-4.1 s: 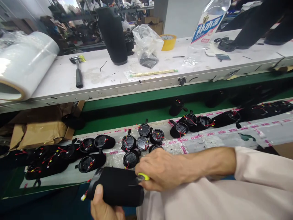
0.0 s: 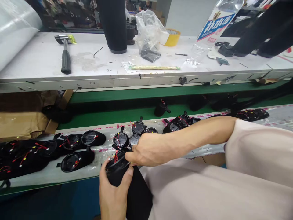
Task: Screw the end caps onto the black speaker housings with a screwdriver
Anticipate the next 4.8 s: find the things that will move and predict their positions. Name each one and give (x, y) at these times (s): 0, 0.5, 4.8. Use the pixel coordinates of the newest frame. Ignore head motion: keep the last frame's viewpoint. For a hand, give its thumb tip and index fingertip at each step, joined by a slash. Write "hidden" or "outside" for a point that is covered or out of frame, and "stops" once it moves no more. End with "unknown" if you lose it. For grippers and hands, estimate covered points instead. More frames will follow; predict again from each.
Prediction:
black cylindrical speaker housing: (130, 187) (128, 183) (87, 171)
yellow and black screwdriver: (131, 163) (132, 149) (114, 147)
left hand: (128, 164)/(109, 158) (118, 166)/(108, 157) (60, 175)/(62, 163)
right hand: (132, 161)/(134, 158) (129, 158)/(129, 151) (99, 169)/(107, 157)

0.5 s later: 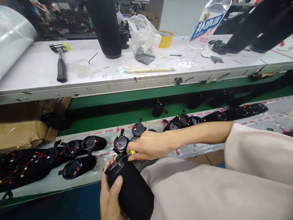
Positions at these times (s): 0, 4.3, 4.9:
black cylindrical speaker housing: (130, 188) (89, 178) (110, 181)
yellow and black screwdriver: (132, 153) (114, 153) (127, 162)
left hand: (119, 171)/(109, 163) (62, 184)/(63, 172) (93, 177)/(89, 167)
right hand: (129, 163)/(130, 155) (100, 176)/(108, 163) (122, 178)/(123, 164)

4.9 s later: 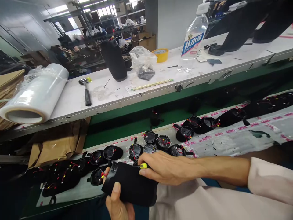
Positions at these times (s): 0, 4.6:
black cylindrical speaker housing: (130, 185) (148, 197)
yellow and black screwdriver: (143, 166) (139, 149)
left hand: (116, 179)/(111, 172) (127, 184)/(136, 174)
right hand: (139, 179)/(139, 167) (136, 160)/(137, 154)

